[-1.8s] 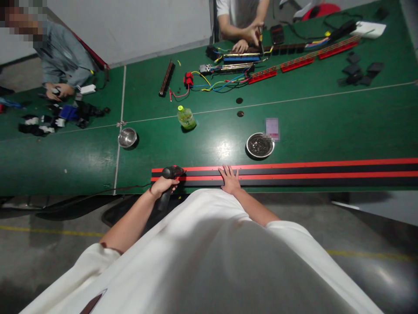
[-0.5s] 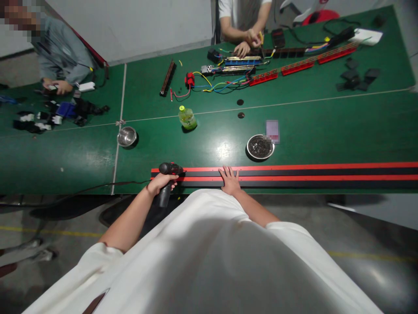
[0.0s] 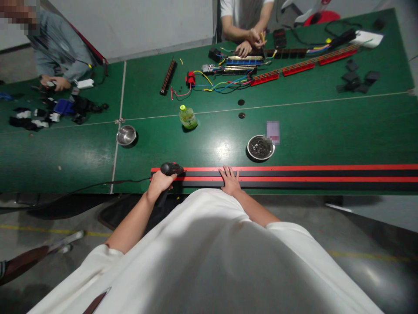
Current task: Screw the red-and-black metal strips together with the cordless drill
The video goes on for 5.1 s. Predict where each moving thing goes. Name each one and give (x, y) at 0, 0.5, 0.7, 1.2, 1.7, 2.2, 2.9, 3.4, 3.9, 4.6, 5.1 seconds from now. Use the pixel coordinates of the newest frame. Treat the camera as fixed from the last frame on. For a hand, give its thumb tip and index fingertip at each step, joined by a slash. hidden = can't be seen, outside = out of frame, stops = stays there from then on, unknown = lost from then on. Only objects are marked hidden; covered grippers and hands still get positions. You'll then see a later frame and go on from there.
black cordless drill: (169, 171) (168, 171) (169, 171) (166, 172) (199, 168) (230, 176) (228, 176) (228, 175) (225, 174) (229, 172) (227, 170)
left hand: (178, 176)/(175, 177) (178, 177)/(174, 178) (179, 178)/(176, 178) (179, 175)/(175, 176) (202, 184)/(201, 164) (193, 178)/(192, 169) (201, 188)/(200, 169) unknown
right hand: (224, 187)/(219, 170) (223, 188)/(219, 170) (223, 188)/(219, 170) (223, 188)/(219, 170) (191, 177)/(190, 172) (219, 180)/(223, 179) (223, 185)/(224, 181) (224, 184)/(222, 177) (224, 183)/(220, 177) (223, 180)/(224, 178) (221, 179)/(223, 177)

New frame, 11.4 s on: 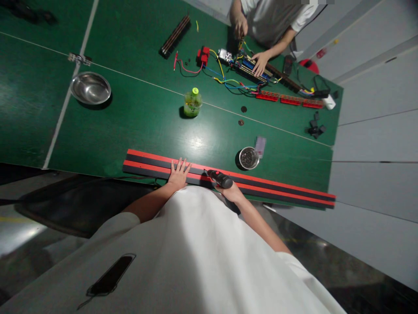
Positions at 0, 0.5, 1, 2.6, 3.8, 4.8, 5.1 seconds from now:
black cordless drill: hidden hidden (222, 177) hidden (221, 168) stops

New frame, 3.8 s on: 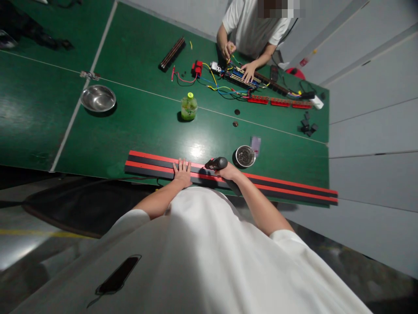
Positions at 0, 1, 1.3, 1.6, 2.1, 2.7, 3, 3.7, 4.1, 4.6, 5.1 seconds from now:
black cordless drill: (217, 164) (217, 167) (217, 166) (221, 166) (219, 168) (216, 168) (224, 179) (241, 185) (246, 181) (252, 181) (237, 178)
left hand: (192, 184)/(189, 162) (192, 182)/(190, 163) (191, 182)/(190, 163) (191, 182)/(190, 163) (191, 182)/(190, 163) (191, 183)/(191, 163) (191, 183)/(194, 164) (211, 169)/(211, 171) unknown
right hand: (216, 175)/(215, 173) (215, 177)/(214, 175) (212, 177)/(212, 174) (214, 173)/(215, 174) (213, 178)/(213, 175) (213, 178)/(212, 173) (215, 184)/(216, 180) (235, 188)/(232, 190) (241, 184)/(237, 188) (249, 186)/(243, 190) (233, 186)/(231, 187)

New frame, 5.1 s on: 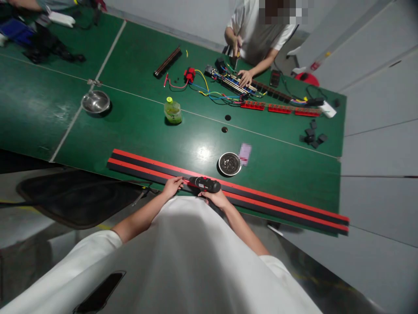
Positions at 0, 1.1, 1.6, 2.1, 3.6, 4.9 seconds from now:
black cordless drill: (206, 186) (189, 174) hidden hidden (183, 170) (193, 172)
left hand: (185, 179)/(185, 179) (175, 176)/(179, 174) stops
right hand: (199, 193)/(199, 195) (186, 184)/(186, 182) unknown

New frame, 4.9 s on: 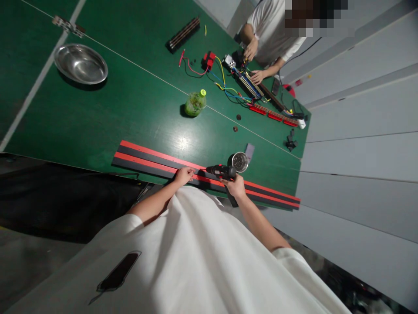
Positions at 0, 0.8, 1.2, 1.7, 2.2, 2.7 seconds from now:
black cordless drill: (225, 174) (220, 175) (218, 176) (220, 175) (237, 185) (246, 189)
right hand: (219, 178)/(224, 177) (209, 183)/(211, 180) (210, 186)/(211, 182) (212, 185)/(211, 180) (230, 188)/(230, 190) (240, 191)/(238, 193)

